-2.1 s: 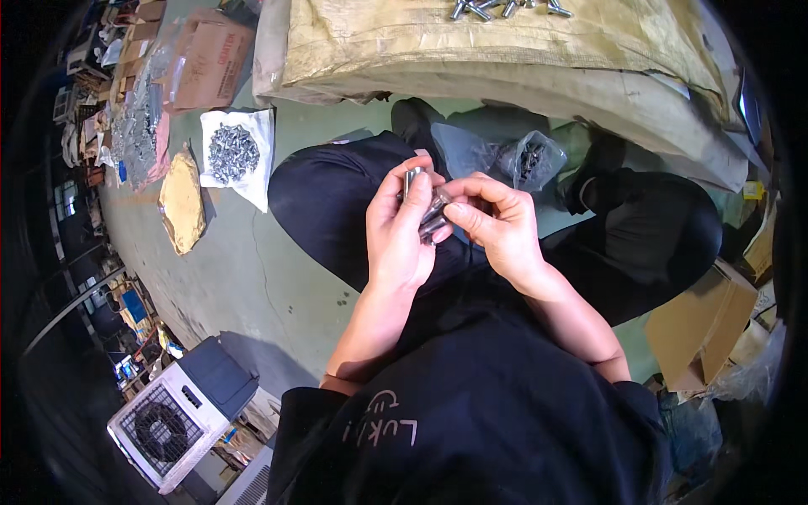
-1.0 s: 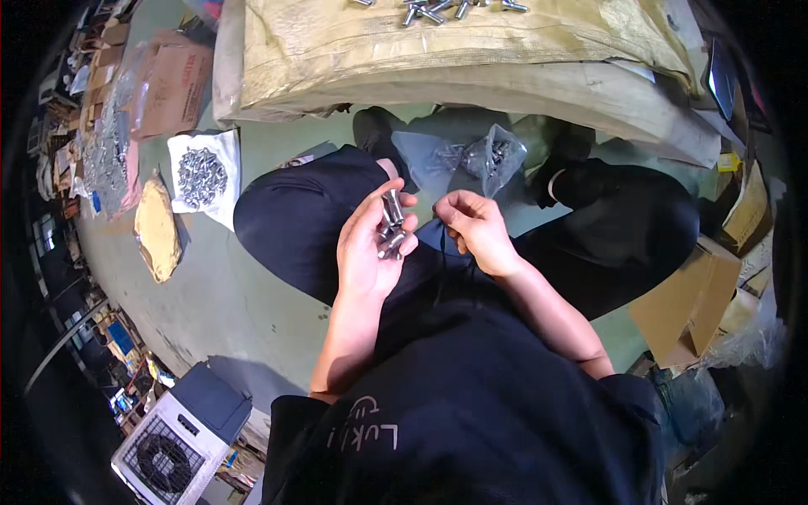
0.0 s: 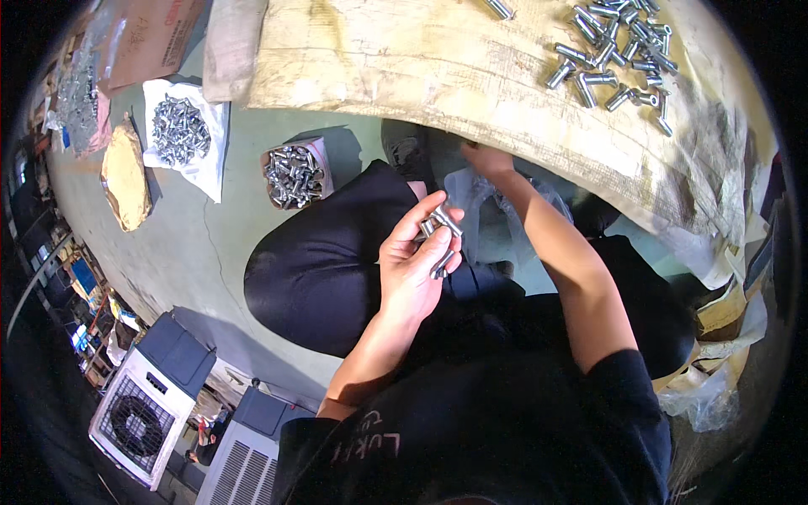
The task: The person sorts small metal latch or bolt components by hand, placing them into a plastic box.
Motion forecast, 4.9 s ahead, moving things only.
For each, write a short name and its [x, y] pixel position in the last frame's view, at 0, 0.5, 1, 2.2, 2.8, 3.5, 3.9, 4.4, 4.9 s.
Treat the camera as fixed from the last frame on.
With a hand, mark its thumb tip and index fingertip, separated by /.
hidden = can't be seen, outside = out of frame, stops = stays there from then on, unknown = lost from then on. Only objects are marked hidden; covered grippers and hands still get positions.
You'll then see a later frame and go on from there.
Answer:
handful of steel bolts: [439, 237] [437, 289] [446, 349] [512, 335] [508, 355] [503, 357] [507, 362] [490, 350] [494, 354]
steel bolt: hidden hidden [451, 325] [452, 340] [463, 344] [486, 330] [508, 348] hidden hidden
steel bolt: hidden hidden hidden hidden hidden hidden [441, 358] [456, 361] [472, 332]
left hand: [444, 231]/[439, 194] [454, 291]/[449, 249] [440, 326]/[466, 286] [455, 351]/[470, 297] [475, 338]/[464, 321] [471, 339]/[471, 324] [423, 348]/[466, 305] [445, 365]/[451, 289] [442, 345]/[457, 319]
right hand: [470, 143]/[468, 140] [474, 274]/[462, 252] [531, 334]/[513, 326] [520, 318]/[499, 306] [473, 364]/[477, 342] [508, 330]/[493, 329] [523, 338]/[510, 333] [464, 357]/[455, 341] [492, 332]/[483, 321]

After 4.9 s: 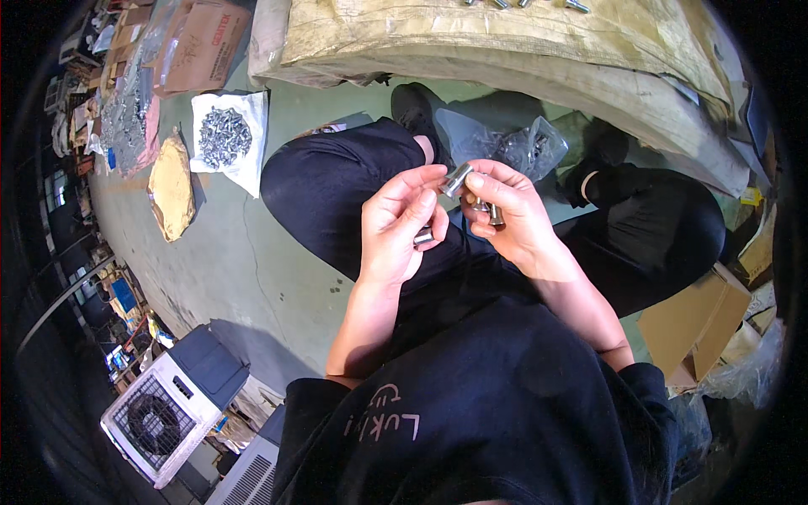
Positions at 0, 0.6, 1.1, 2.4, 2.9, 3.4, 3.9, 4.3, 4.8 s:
handful of steel bolts: [489, 212] [494, 195] [491, 196] [483, 211] [485, 208] [493, 211] [450, 235] [460, 227] [475, 225]
steel bolt: [456, 179] [240, 203] [306, 190] hidden hidden hidden hidden hidden hidden
steel bolt: [423, 236] [261, 251] hidden [403, 225] [392, 215] [405, 219] [405, 216] [418, 213] [423, 212]
left hand: [426, 190]/[439, 169] [230, 217]/[237, 201] [294, 184]/[301, 182] [390, 196]/[412, 174] [419, 217]/[413, 184] [386, 192]/[405, 169] [382, 207]/[381, 154] [384, 217]/[378, 159] [403, 223]/[399, 192]
right hand: [475, 176]/[466, 172] [502, 155]/[479, 170] [493, 173]/[480, 173] [456, 197]/[444, 183] [455, 205]/[446, 186] [468, 195]/[456, 184] [419, 235]/[421, 218] [428, 228]/[429, 211] [440, 224]/[445, 206]

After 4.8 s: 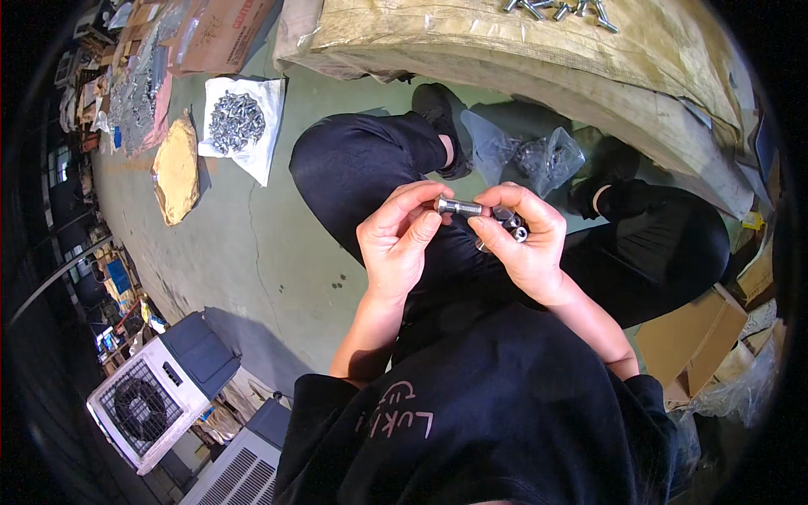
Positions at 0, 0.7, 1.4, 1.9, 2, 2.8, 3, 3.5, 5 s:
handful of steel bolts: [508, 225] [508, 217] [513, 217] [504, 198] [503, 199] [474, 217] [453, 229] [443, 219] [453, 230]
steel bolt: [458, 207] [467, 211] [486, 213] hidden hidden hidden hidden hidden hidden
steel bolt: hidden hidden hidden hidden hidden hidden [502, 190] [491, 195] [480, 207]
left hand: [438, 216]/[435, 185] [456, 221]/[458, 194] [481, 227]/[478, 195] [496, 225]/[486, 187] [494, 217]/[484, 185] [458, 174]/[489, 187] [450, 186]/[468, 203] [472, 206]/[476, 191] [458, 210]/[469, 193]
right hand: [474, 221]/[480, 204] [469, 223]/[503, 167] [472, 227]/[518, 164] [519, 169]/[504, 162] [517, 172]/[507, 164] [488, 213]/[491, 197] [526, 187]/[518, 159] [513, 202]/[514, 167] [495, 216]/[496, 194]

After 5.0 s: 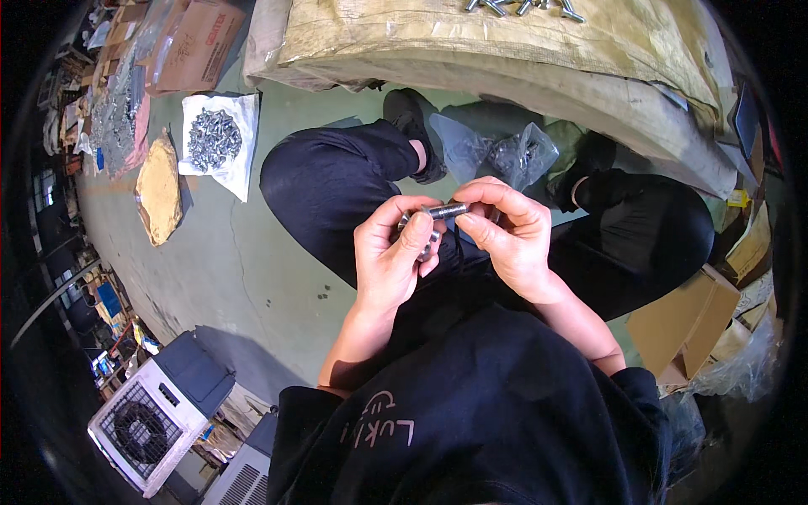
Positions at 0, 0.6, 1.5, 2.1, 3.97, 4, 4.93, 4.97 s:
handful of steel bolts: [419, 236] [400, 232] [409, 232] [405, 227] [424, 226] [424, 225] [440, 236] [440, 234]
steel bolt: [446, 211] [444, 213] [445, 212] [449, 209] [472, 212] [472, 212] hidden hidden
left hand: [423, 217]/[434, 198] [437, 232]/[425, 193] [422, 231]/[422, 190] [428, 223]/[426, 188] [447, 218]/[459, 191] [447, 219]/[458, 191] [473, 234]/[458, 179] [472, 234]/[458, 179]
right hand: [461, 219]/[460, 197] [459, 223]/[459, 199] [462, 225]/[464, 201] [463, 219]/[465, 199] [486, 225]/[481, 204] [486, 225]/[481, 204] [464, 223]/[457, 201] [464, 219]/[457, 198]

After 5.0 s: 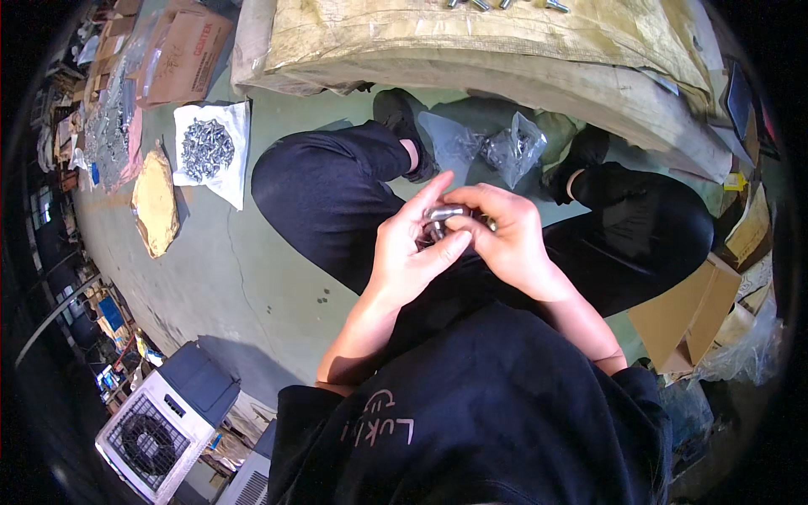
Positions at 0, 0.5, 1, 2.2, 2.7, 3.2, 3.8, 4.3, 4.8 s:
handful of steel bolts: [432, 232] [412, 230] [398, 222] [400, 227] [404, 225] [404, 225] [401, 234] [417, 222] [416, 222]
left hand: [464, 231]/[447, 176] [449, 212]/[444, 180] [437, 222]/[428, 189] [431, 230]/[428, 194] [433, 233]/[427, 191] [422, 226]/[424, 191] [432, 229]/[424, 192] [430, 227]/[435, 194] [430, 229]/[435, 195]
right hand: [455, 216]/[447, 195] [459, 210]/[455, 198] [468, 214]/[462, 195] [464, 224]/[458, 197] [466, 226]/[461, 199] [464, 228]/[460, 202] [466, 224]/[462, 197] [461, 240]/[461, 212] [457, 246]/[464, 225]

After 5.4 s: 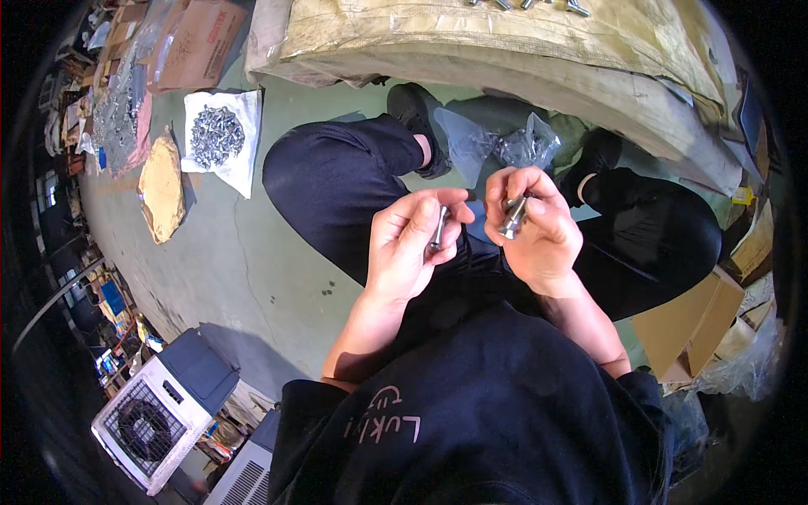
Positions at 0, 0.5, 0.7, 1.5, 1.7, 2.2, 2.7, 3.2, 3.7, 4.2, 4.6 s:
handful of steel bolts: [437, 230] [506, 228] [516, 229] [517, 234] [517, 235] [516, 232] [513, 235] [517, 241] [516, 246] [518, 239] [516, 246]
left hand: [430, 202]/[461, 193] [425, 197]/[448, 180] [426, 203]/[445, 184] [448, 223]/[444, 185] [439, 219]/[443, 187] [449, 223]/[441, 185] [439, 222]/[439, 196] [449, 224]/[444, 190] [439, 228]/[438, 193] [437, 232]/[441, 196] [446, 228]/[437, 189]
right hand: [521, 205]/[515, 191] [467, 224]/[467, 199] [479, 222]/[476, 195] [482, 223]/[476, 195] [481, 224]/[475, 195] [481, 221]/[475, 193] [479, 220]/[471, 197] [479, 233]/[477, 204] [476, 235]/[473, 208] [480, 227]/[475, 202] [478, 237]/[475, 207]

